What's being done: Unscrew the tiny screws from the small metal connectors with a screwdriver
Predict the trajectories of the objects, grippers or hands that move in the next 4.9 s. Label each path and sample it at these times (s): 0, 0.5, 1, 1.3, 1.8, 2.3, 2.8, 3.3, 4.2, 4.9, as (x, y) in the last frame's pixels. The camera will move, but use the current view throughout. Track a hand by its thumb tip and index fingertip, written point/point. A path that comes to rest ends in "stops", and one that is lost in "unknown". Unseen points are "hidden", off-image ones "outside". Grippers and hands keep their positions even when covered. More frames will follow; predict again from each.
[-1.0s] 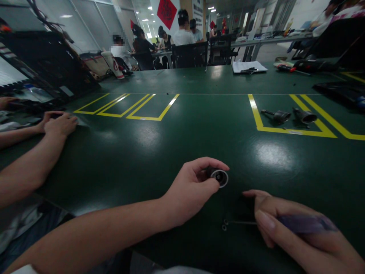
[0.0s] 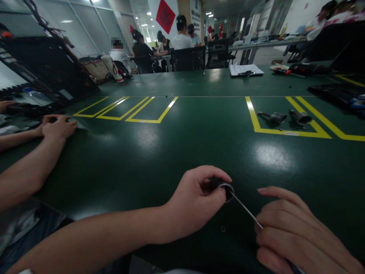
small cylindrical metal connector: (224, 190) (221, 187) (220, 183) (219, 179) (221, 179) (221, 179) (222, 178) (222, 182) stops
screwdriver with translucent purple handle: (268, 234) (282, 229) (267, 217) (263, 250) (280, 242) (267, 212) (276, 222) (277, 234) (283, 231) (280, 231)
tiny metal ring fastener: (223, 229) (223, 229) (223, 229) (222, 220) (231, 208) (221, 195) (227, 199) (226, 187) hidden hidden
left hand: (229, 192)/(235, 183) (224, 188)/(233, 180) (221, 190)/(229, 175) (223, 189)/(223, 169) (224, 188)/(226, 169) (224, 187)/(226, 169) (224, 182)/(224, 166) (225, 184)/(228, 173) (227, 190)/(230, 177) (227, 186)/(230, 175)
right hand: (260, 237)/(265, 255) (273, 237)/(270, 249) (254, 209)/(269, 242) (250, 245)/(259, 266) (267, 243)/(272, 261) (251, 205)/(259, 228) (252, 214)/(262, 236) (272, 247)/(268, 253) (264, 235)/(264, 246) (264, 235)/(257, 236)

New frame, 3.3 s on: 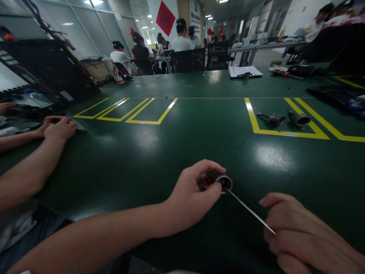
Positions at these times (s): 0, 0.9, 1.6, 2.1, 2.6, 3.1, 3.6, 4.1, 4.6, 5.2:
small cylindrical metal connector: (222, 183) (224, 186) (223, 185) (225, 188) (223, 188) (222, 189) (222, 186) (221, 186) (223, 189) (208, 154)
screwdriver with translucent purple handle: (276, 234) (282, 231) (278, 231) (275, 233) (269, 233) (265, 237) (263, 235) (263, 233) (264, 232) (288, 211)
left hand: (224, 185)/(227, 174) (226, 191)/(230, 178) (226, 187)/(229, 176) (227, 189)/(230, 179) (224, 187)/(227, 183) (222, 188)/(228, 184) (223, 186)/(227, 181) (223, 186)/(226, 182) (224, 188)/(226, 182) (215, 163)/(213, 147)
right hand: (271, 248)/(267, 254) (263, 235)/(263, 246) (262, 235)/(256, 236) (261, 240)/(255, 237) (259, 231)/(265, 252) (255, 236)/(257, 250) (253, 235)/(257, 250) (251, 232)/(252, 243) (253, 229)/(255, 244) (270, 217)/(264, 218)

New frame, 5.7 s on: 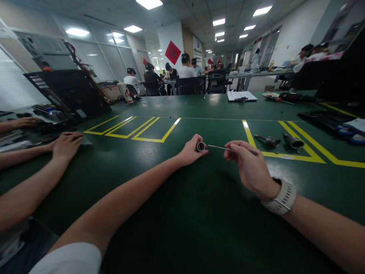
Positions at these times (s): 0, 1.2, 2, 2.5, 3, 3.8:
small cylindrical metal connector: (200, 147) (203, 154) (202, 152) (204, 156) stops
screwdriver with translucent purple handle: (232, 150) (224, 160) (226, 155) (226, 160) (227, 160) (231, 161)
left hand: (208, 153)/(204, 145) (208, 154)/(206, 155) stops
right hand: (229, 145)/(226, 148) (220, 159)/(219, 160) (227, 153)/(228, 155) (221, 158)/(220, 161) (222, 159)/(221, 162) (226, 161)/(225, 164)

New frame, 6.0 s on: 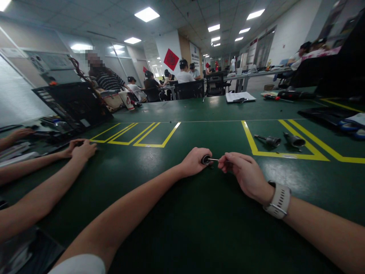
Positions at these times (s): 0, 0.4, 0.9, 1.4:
right hand: (225, 154)/(220, 163) (219, 160)/(218, 172) (224, 155)/(221, 166) (226, 153)/(224, 163)

